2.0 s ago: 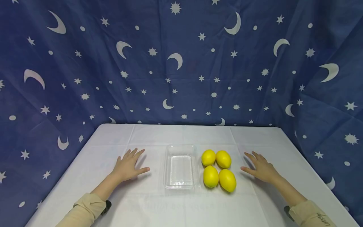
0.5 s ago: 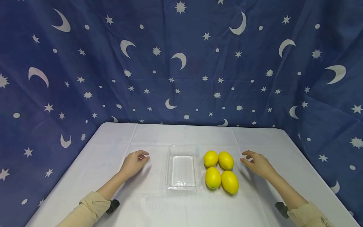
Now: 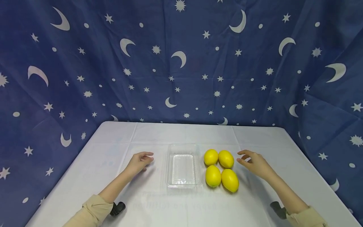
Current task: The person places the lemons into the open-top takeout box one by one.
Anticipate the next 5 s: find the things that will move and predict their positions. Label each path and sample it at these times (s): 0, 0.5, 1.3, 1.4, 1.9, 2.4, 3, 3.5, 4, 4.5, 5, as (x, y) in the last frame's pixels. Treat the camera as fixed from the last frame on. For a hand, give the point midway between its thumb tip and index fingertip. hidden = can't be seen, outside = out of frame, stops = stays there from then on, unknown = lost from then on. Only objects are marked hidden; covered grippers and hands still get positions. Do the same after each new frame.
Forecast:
yellow lemon: (230, 180) (230, 180) (230, 180) (230, 180) (230, 182) (230, 182) (231, 181) (232, 177) (227, 168) (217, 162) (204, 158)
left hand: (152, 157) (159, 161) (167, 167) stops
right hand: (236, 158) (234, 162) (230, 168) (229, 170) (227, 173) (226, 174) (228, 173) (228, 168) (223, 160) (213, 154) (202, 150)

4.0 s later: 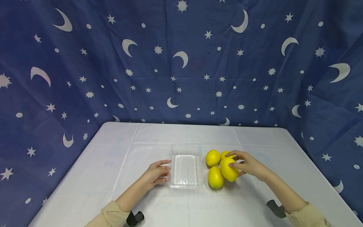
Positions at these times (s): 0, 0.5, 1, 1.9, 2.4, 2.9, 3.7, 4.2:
yellow lemon: (229, 169) (220, 163) (206, 159) (189, 151) (180, 157) stops
right hand: (225, 161) (216, 155) (204, 151) (185, 145) (176, 151) (176, 152) (177, 150) (179, 150)

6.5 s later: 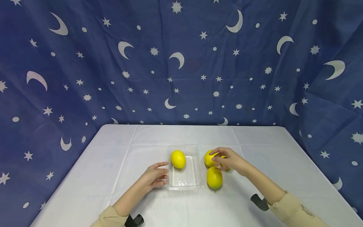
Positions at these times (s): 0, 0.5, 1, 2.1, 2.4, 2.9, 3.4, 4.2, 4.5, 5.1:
yellow lemon: (214, 178) (214, 178) (214, 178) (213, 178) (213, 178) (213, 178) (212, 177) (212, 171) (211, 169) (206, 164)
right hand: (210, 158) (217, 165) (215, 170) (211, 173) (211, 174) (210, 174) (209, 173) (209, 167) (209, 164) (204, 160)

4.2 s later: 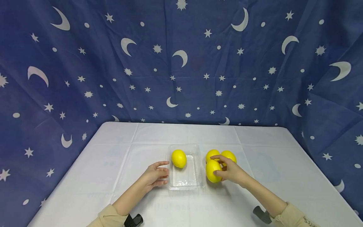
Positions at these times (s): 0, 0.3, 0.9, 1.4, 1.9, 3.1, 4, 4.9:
yellow lemon: (214, 171) (214, 169) (208, 164) (203, 162) (196, 158) (191, 156) (191, 159) (191, 159)
right hand: (211, 167) (211, 164) (206, 160) (201, 157) (194, 154) (186, 153) (186, 156) (186, 156)

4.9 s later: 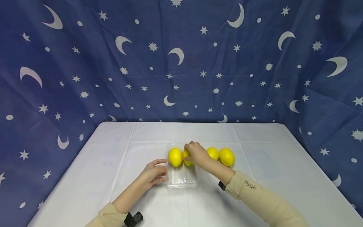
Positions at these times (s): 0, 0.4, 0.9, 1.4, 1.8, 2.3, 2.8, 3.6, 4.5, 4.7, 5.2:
right hand: (184, 155) (185, 155) (187, 154) (190, 152) (194, 153) (199, 157) (207, 157) (220, 153) (227, 150) (227, 148) (222, 151)

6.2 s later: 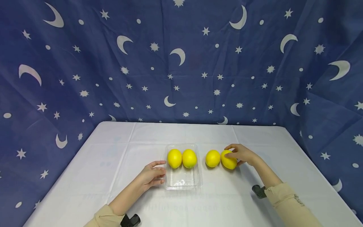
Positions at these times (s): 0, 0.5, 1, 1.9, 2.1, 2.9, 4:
yellow lemon: (229, 160) (231, 160) (230, 160) (222, 160) (220, 161) (206, 163) (188, 168)
right hand: (224, 153) (227, 153) (225, 154) (217, 153) (215, 154) (201, 156) (182, 162)

